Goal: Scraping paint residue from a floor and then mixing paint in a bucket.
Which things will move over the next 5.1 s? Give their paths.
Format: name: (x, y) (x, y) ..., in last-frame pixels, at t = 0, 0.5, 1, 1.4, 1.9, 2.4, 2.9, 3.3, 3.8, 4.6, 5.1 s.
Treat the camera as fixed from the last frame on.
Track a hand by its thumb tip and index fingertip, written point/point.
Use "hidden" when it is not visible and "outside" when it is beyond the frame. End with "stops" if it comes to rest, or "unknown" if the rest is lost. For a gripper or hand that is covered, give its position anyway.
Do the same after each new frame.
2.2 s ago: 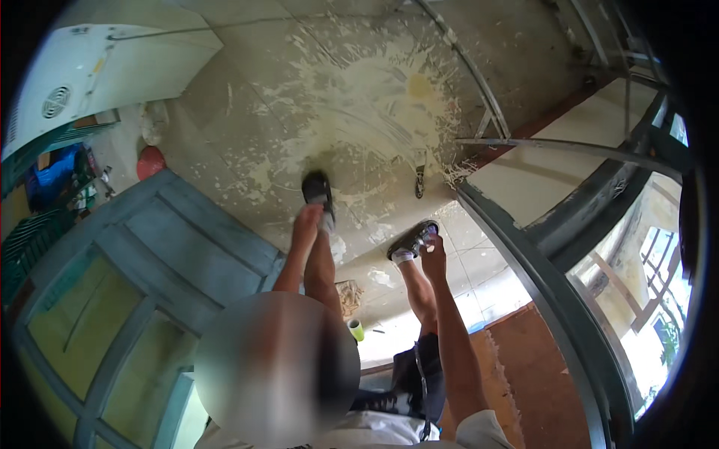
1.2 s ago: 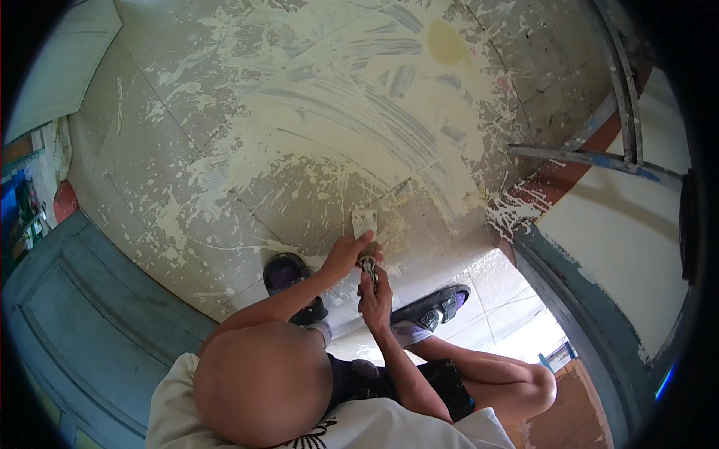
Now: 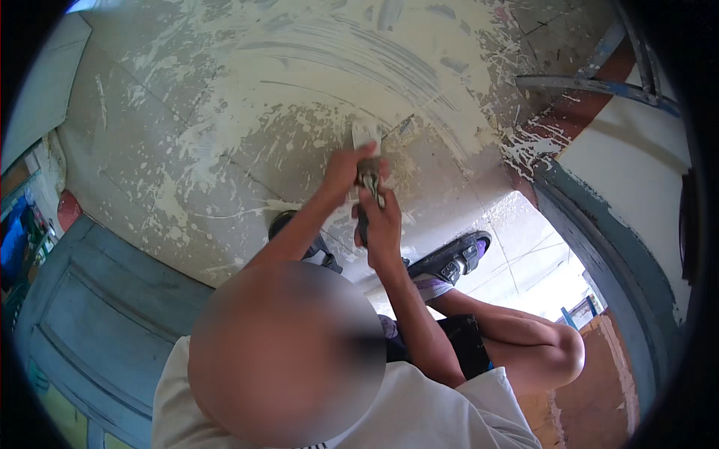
metal paint scraper with dark handle: (368, 171) (369, 171) (359, 159) (366, 168) (380, 172) (380, 180) (335, 202) (323, 168) (317, 150) (287, 187) (288, 181)
left hand: (372, 142)/(380, 154) (366, 148)/(374, 167) (358, 152)/(364, 168) (368, 163)/(373, 177) (384, 135)/(386, 154) (378, 141)/(382, 157) (339, 171)/(354, 192) (329, 152)/(343, 172) (324, 141)/(335, 159) (297, 158)/(310, 172) (303, 149)/(314, 161)
right hand: (365, 192)/(363, 192) (362, 199)/(358, 192) (349, 177)/(343, 173) (359, 189)/(356, 181) (374, 184)/(365, 187) (371, 192)/(362, 196) (353, 216)/(344, 222) (339, 195)/(334, 204) (336, 188)/(331, 199) (310, 197)/(307, 206) (307, 189)/(305, 197)

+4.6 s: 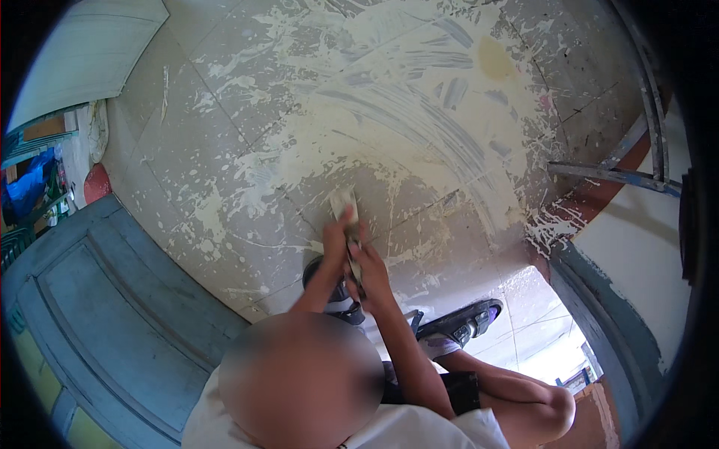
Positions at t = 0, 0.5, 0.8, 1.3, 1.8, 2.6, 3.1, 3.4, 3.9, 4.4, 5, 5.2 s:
metal paint scraper with dark handle: (351, 235) (355, 227) (348, 219) (341, 250) (334, 262) (374, 278) (393, 242) (390, 263) (393, 241) (393, 257) (406, 260) (416, 241)
left hand: (349, 207)/(357, 223) (356, 201)/(363, 213) (349, 196)/(355, 208) (341, 218)/(350, 230) (327, 225)/(340, 238) (382, 252)/(384, 268) (399, 216)/(403, 238) (401, 231)/(401, 247) (402, 217)/(403, 233) (402, 223)/(405, 241) (420, 225)/(418, 244) (427, 219)/(422, 237)
right hand: (357, 246)/(353, 253) (357, 239)/(353, 245) (351, 234)/(346, 245) (344, 256)/(339, 265) (337, 270)/(333, 280) (378, 290)/(367, 296) (396, 255)/(387, 266) (394, 270)/(382, 280) (395, 254)/(380, 263) (400, 271)/(384, 273) (410, 271)/(393, 271) (418, 259)/(401, 259)

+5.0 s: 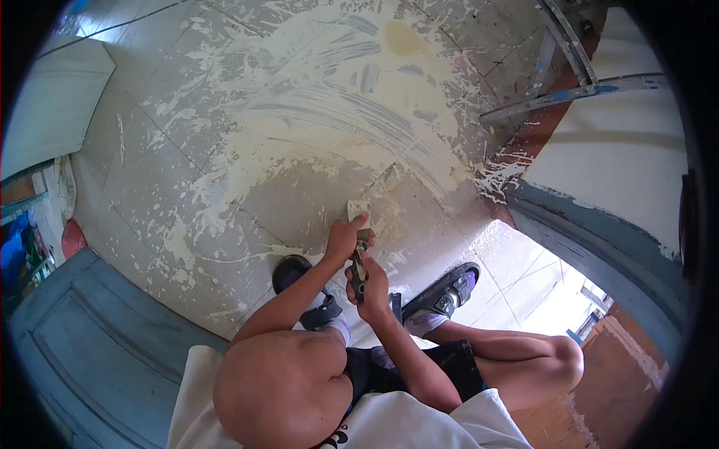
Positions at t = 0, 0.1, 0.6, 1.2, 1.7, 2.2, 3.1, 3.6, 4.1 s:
metal paint scraper with dark handle: (359, 241) (364, 221) (364, 218) (356, 211) (369, 218) (380, 207) (389, 241) (380, 267) (376, 271)
left hand: (365, 205)/(369, 225) (370, 198)/(372, 217) (374, 189)/(375, 206) (362, 180)/(365, 195) (377, 186)/(378, 205) (389, 177)/(388, 193) (394, 218)/(399, 234) (384, 245)/(388, 259) (379, 245)/(382, 260)
right hand: (365, 250)/(350, 255) (370, 236)/(353, 240) (374, 228)/(359, 234) (366, 219)/(352, 228) (376, 225)/(361, 231) (388, 217)/(372, 225) (387, 261)/(379, 267) (379, 280)/(375, 293) (375, 280)/(370, 291)

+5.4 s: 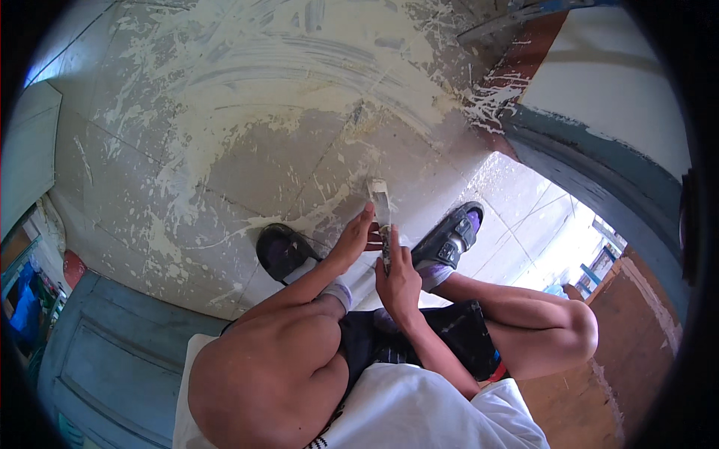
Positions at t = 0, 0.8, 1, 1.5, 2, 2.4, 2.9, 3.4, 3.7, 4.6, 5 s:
metal paint scraper with dark handle: (383, 222) (364, 223) (364, 219) (356, 201) (345, 182) (376, 205) (385, 199) (360, 184) (356, 173) (374, 165) (369, 163)
left hand: (371, 204)/(384, 219) (361, 195)/(370, 212) (359, 192)/(368, 207) (354, 174)/(363, 190) (341, 154)/(352, 168) (373, 177)/(378, 193) (379, 172)/(385, 186) (356, 159)/(367, 176) (351, 159)/(357, 174) (368, 144)/(377, 161) (365, 141)/(376, 154)
right hand: (381, 262)/(394, 231) (363, 267)/(368, 232) (363, 265)/(367, 227) (359, 249)/(363, 210) (351, 229)/(353, 191) (373, 249)/(381, 212) (382, 244)/(386, 207) (362, 236)/(365, 198) (359, 230)/(362, 191) (373, 218)/(378, 181) (369, 209)/(375, 171)

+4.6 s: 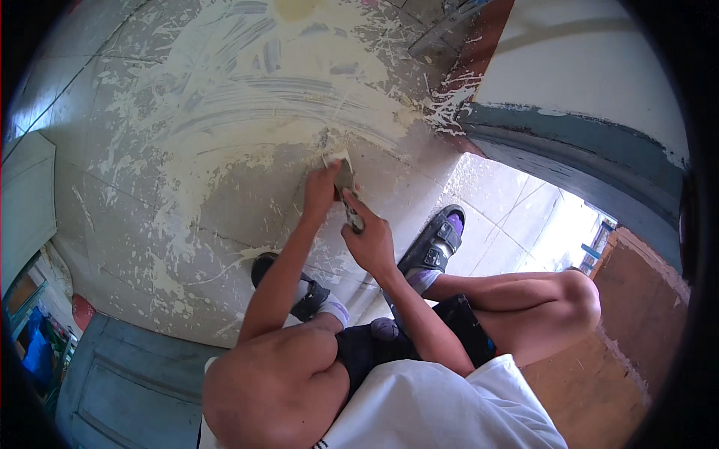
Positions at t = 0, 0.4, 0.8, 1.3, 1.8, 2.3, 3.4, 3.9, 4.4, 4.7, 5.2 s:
metal paint scraper with dark handle: (345, 187) (339, 187) (354, 182) (402, 171) (392, 160) (410, 153) (407, 149) (399, 138) (398, 133) (398, 131) (393, 139)
left hand: (337, 169)/(349, 183) (333, 167)/(345, 177) (351, 160)/(360, 175) (407, 155)/(408, 170) (396, 135)/(399, 153) (384, 128)/(352, 144) (401, 121)/(398, 139) (402, 115)/(389, 123) (397, 107)/(384, 115) (407, 110)/(393, 114) (398, 112)/(389, 123)
right hand: (349, 237)/(350, 202) (344, 230)/(344, 193) (353, 226)/(360, 193) (395, 209)/(406, 184) (389, 192)/(399, 166) (405, 183)/(415, 160) (404, 171)/(414, 149) (397, 138)/(412, 127) (397, 135)/(400, 131) (405, 133)/(412, 129) (399, 146)/(412, 137)

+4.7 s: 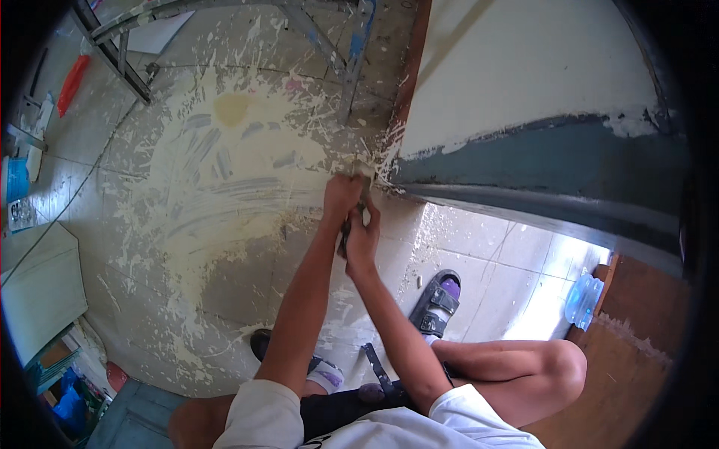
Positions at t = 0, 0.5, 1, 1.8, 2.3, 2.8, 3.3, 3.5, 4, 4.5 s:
metal paint scraper with dark handle: (358, 200) (354, 210) (367, 261) (382, 234) (368, 233) (378, 227) (362, 224) (361, 221) (380, 220) (376, 220)
left hand: (366, 176)/(357, 182) (357, 181)/(355, 192) (364, 233)/(375, 244) (363, 219)/(378, 220) (349, 219)/(365, 218) (368, 215)/(380, 214) (351, 210)/(364, 209) (348, 207)/(361, 206) (368, 208)/(379, 206) (363, 207)/(374, 204)
right hand: (357, 204)/(369, 196) (352, 219)/(368, 205) (375, 281)/(382, 262) (394, 250)/(392, 232) (382, 249)/(380, 229) (396, 240)/(394, 221) (378, 237)/(376, 217) (378, 234)/(375, 214) (400, 232)/(393, 213) (391, 232)/(385, 211)

